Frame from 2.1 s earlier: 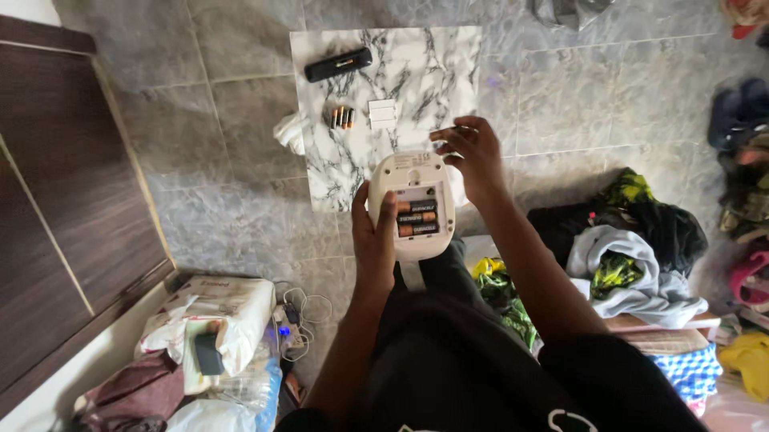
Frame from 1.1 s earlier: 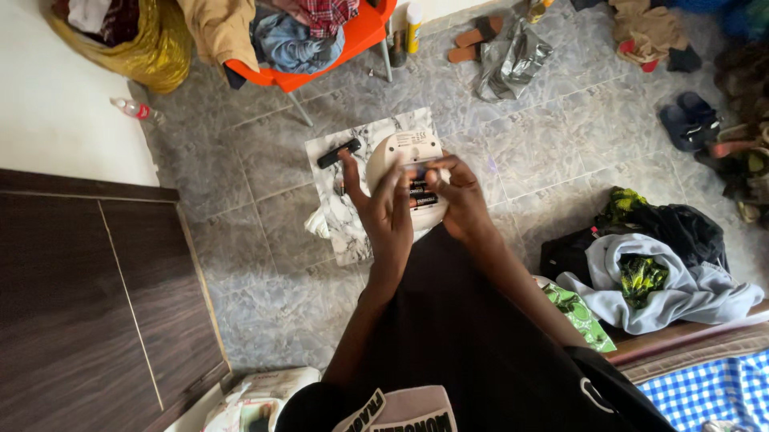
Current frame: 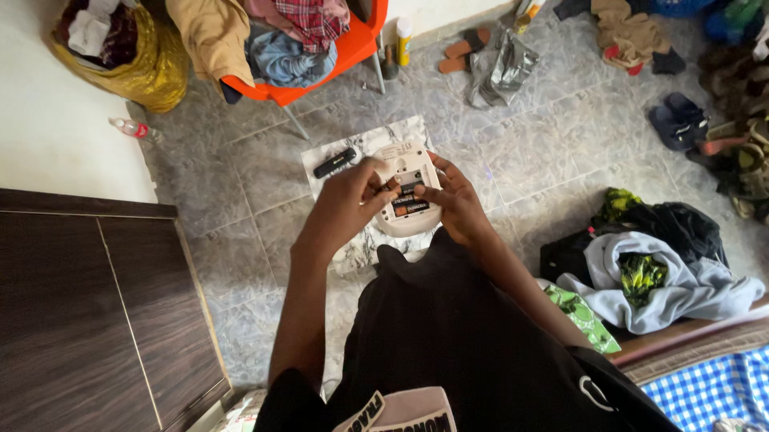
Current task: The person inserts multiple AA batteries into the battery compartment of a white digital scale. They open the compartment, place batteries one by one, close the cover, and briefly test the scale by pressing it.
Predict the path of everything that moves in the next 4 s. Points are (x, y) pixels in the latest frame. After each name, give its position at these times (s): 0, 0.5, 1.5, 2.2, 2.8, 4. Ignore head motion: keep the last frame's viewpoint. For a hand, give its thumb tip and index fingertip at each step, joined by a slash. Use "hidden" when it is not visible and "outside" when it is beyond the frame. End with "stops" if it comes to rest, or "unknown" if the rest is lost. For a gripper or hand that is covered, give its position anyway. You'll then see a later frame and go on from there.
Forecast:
white digital monitor device: (406, 190) (406, 193) (395, 187) (357, 210) (341, 199) (391, 235)
white battery cover: (366, 176) (366, 176) (366, 176) (366, 176) (370, 177) (424, 209)
black and copper AA battery: (389, 186) (400, 182) (398, 180) (355, 206) (340, 194) (387, 223)
black and copper AA battery: (408, 202) (406, 206) (401, 203) (363, 219) (346, 205) (395, 243)
black and copper AA battery: (412, 209) (409, 214) (405, 212) (366, 224) (349, 210) (398, 254)
black and copper AA battery: (407, 192) (404, 197) (400, 192) (359, 213) (343, 200) (391, 234)
left hand: (393, 197)/(384, 173) (397, 193)/(396, 175) (384, 192)/(343, 142) (346, 210)/(334, 197) (328, 195)/(321, 188) (359, 212)/(367, 207)
right hand: (420, 191)/(425, 157) (416, 196)/(421, 159) (412, 192)/(415, 149) (380, 175)/(379, 164) (372, 179)/(372, 163) (429, 207)/(435, 173)

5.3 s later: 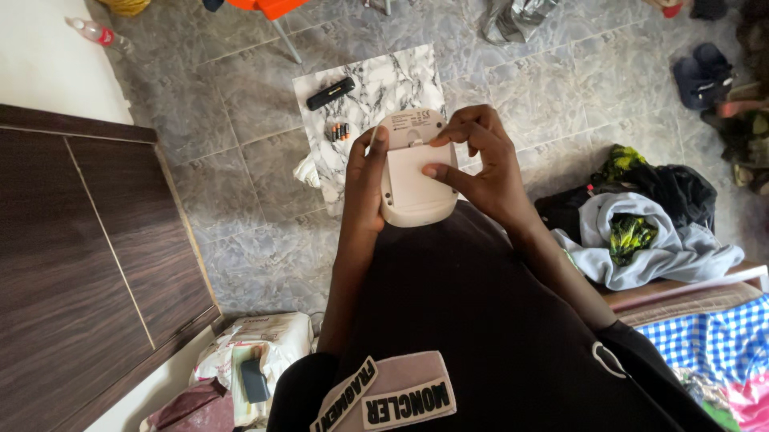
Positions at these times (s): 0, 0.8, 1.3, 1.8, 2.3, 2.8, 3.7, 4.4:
white digital monitor device: (416, 168) (407, 159) (404, 154) (395, 141) (424, 113) (408, 137) (384, 87) (379, 93)
white battery cover: (421, 175) (413, 172) (412, 165) (409, 155) hidden hidden hidden hidden
left hand: (378, 135)/(388, 132) (395, 150)/(374, 124) (372, 128)/(372, 117) (366, 126)/(349, 108) (387, 125)/(340, 93) (382, 159)/(371, 137) (381, 111)/(368, 93) (375, 158)/(372, 152)
right hand: (427, 171)/(438, 144) (411, 157)/(437, 88) (413, 174)/(411, 133) (392, 185)/(395, 128) (451, 123)/(452, 87) (429, 149)/(434, 126) (390, 93)/(391, 67) (421, 144)/(418, 143)

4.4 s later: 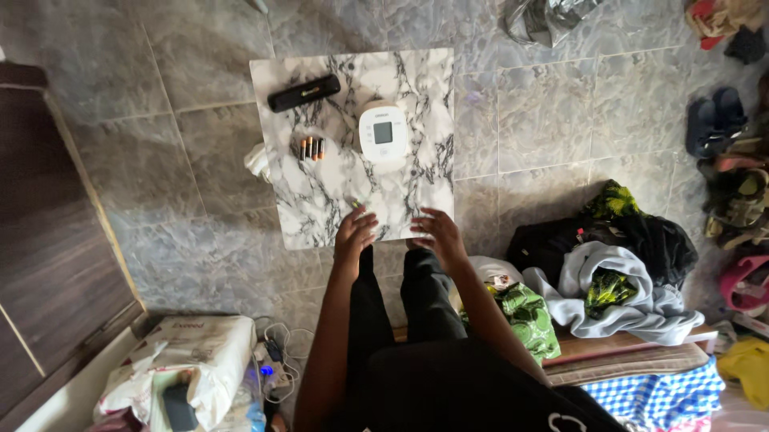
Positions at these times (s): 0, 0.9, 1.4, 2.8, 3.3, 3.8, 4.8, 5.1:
white digital monitor device: (383, 134) (385, 137) (393, 227) outside outside (355, 413) (337, 249) (346, 275)
white battery cover: hidden hidden hidden outside outside (412, 389) (395, 125) (399, 159)
black and copper AA battery: hidden hidden hidden hidden hidden (361, 379) (338, 248) (349, 258)
black and copper AA battery: hidden hidden hidden hidden hidden (365, 407) (342, 269) (354, 285)
black and copper AA battery: hidden hidden hidden hidden hidden (367, 421) (343, 279) (356, 298)
black and copper AA battery: hidden hidden hidden hidden hidden (363, 393) (341, 259) (352, 272)
left hand: (366, 224)/(363, 208) (379, 162)/(366, 130) (370, 277)/(351, 214) (318, 430)/(465, 394) (322, 405)/(428, 376) (283, 385)/(376, 352) (285, 242)/(355, 209) (282, 263)/(359, 226)
right hand: (429, 219)/(424, 209) (395, 141)/(402, 124) (428, 244)/(431, 222) outside outside (458, 394)/(473, 369) (399, 145)/(392, 137) (405, 175)/(406, 173)

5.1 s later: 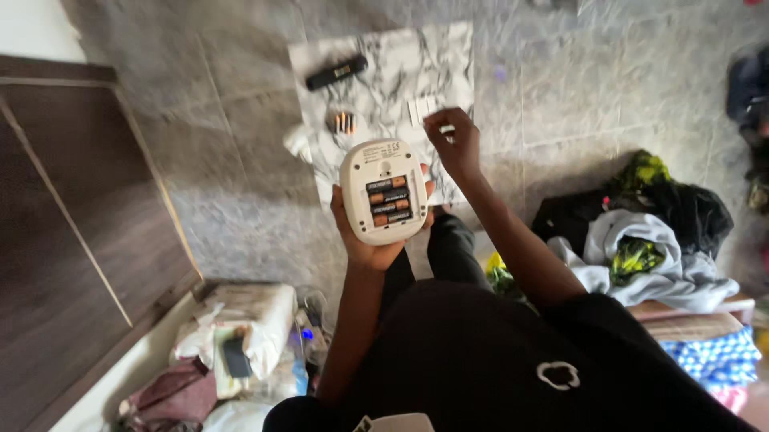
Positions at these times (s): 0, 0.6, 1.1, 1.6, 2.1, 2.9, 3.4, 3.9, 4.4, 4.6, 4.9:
white digital monitor device: (384, 192) (428, 243) (443, 255) (445, 251) (439, 254) (435, 253) (438, 253) (449, 250) (448, 252) (448, 249) (450, 257)
black and copper AA battery: (386, 184) (438, 235) (445, 246) (437, 249) (431, 251) (427, 250) (428, 250) (445, 244) (443, 248) stops
black and copper AA battery: (390, 206) (436, 252) (438, 260) (431, 260) hidden hidden hidden hidden hidden hidden hidden
black and copper AA battery: (393, 217) (442, 273) (432, 283) hidden hidden hidden hidden hidden hidden hidden hidden
black and copper AA battery: (388, 196) (438, 250) (443, 259) (437, 259) (431, 260) (426, 260) (429, 260) (442, 254) (441, 259) stops
left hand: (331, 188)/(392, 156) (357, 237)/(413, 200) (474, 286)/(412, 242) (459, 281)/(409, 212) (459, 275)/(383, 206) (446, 272)/(398, 212) (453, 271)/(392, 213) (448, 285)/(458, 266) (453, 286)/(445, 263) (453, 273)/(442, 258) (468, 296)/(411, 253)
right hand: (429, 125)/(430, 123) (479, 248)/(472, 205) (489, 254)/(495, 211) (476, 259)/(491, 218) (468, 261)/(484, 220) (460, 268)/(476, 226) (461, 267)/(478, 224) (477, 258)/(491, 218) (471, 260)/(486, 223) (476, 257)/(489, 220) (477, 269)/(493, 227)

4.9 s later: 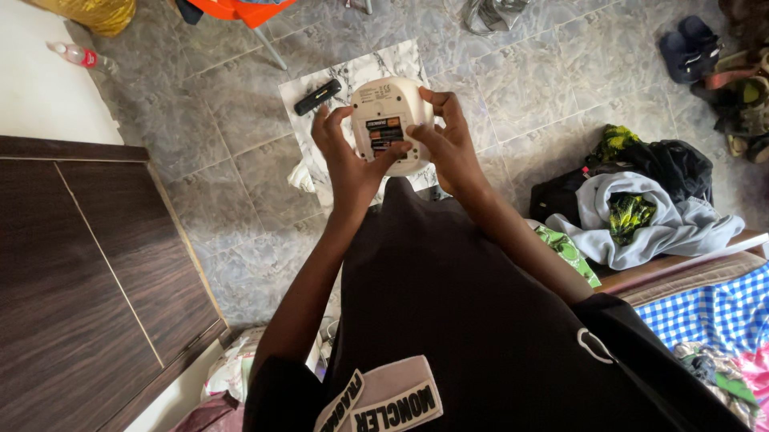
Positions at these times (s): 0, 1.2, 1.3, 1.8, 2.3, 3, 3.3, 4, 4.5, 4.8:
white digital monitor device: (392, 126) (402, 123) (408, 125) (421, 136) (413, 97) (399, 97) (389, 120) (391, 140) (418, 126) (429, 89)
black and copper AA battery: (383, 122) (398, 115) (404, 115) (421, 130) (415, 93) (400, 93) (388, 118) (406, 117) (420, 117) (433, 83)
black and copper AA battery: hidden (401, 140) (407, 142) (373, 153) (374, 117) (381, 121) stops
black and copper AA battery: hidden (407, 151) (413, 153) (435, 188) (440, 166) (426, 162) (420, 163) (404, 166) (331, 130) (364, 158)
black and copper AA battery: (386, 133) (399, 127) (405, 126) (421, 137) (414, 99) (401, 100) (391, 127) (408, 127) (421, 127) (432, 92)
left hand: (409, 147)/(352, 112) (405, 154)/(410, 130) (406, 151)/(410, 135) (369, 127)/(366, 126) (362, 84)/(358, 85) (366, 83)/(361, 79) (403, 145)/(395, 127) (413, 176)/(398, 156) (324, 119)/(329, 112) (356, 127)/(351, 123)
right hand: (414, 128)/(421, 93) (430, 118)/(433, 95) (438, 117)/(439, 96) (445, 132)/(444, 113) (432, 94)/(433, 80) (425, 93)/(424, 76) (419, 116)/(415, 96) (425, 134)/(417, 108) (452, 120)/(449, 101) (459, 88)/(457, 70)

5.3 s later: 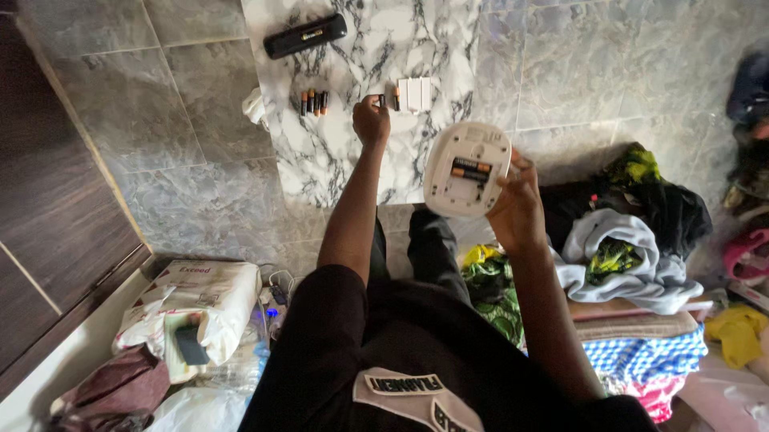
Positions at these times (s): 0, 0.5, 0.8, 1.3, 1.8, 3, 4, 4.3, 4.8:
white digital monitor device: (467, 169) (449, 181) (439, 208) (421, 344) (434, 371) (422, 245) (418, 211) (400, 266) (411, 369)
black and copper AA battery: (472, 164) (453, 175) (442, 200) hidden hidden (425, 237) (421, 205) (399, 256) (416, 358)
black and copper AA battery: (470, 174) (452, 187) (437, 197) (408, 269) (428, 309) (343, 180) (369, 115) (369, 115) hidden
left hand: (384, 99)/(379, 94) (385, 89)/(371, 84) (372, 134)/(370, 127) (426, 396)/(446, 387) (436, 415)/(444, 413) (350, 188)/(347, 186) (371, 134)/(373, 135) (347, 239)/(389, 218) (375, 343)/(389, 297)
right hand: (504, 182)/(506, 150) (484, 191)/(487, 160) (476, 218)/(476, 185) (469, 349)/(460, 308) (475, 377)/(477, 335) (452, 252)/(456, 226) (448, 217)/(448, 190) (436, 280)/(434, 240) (439, 395)/(462, 349)

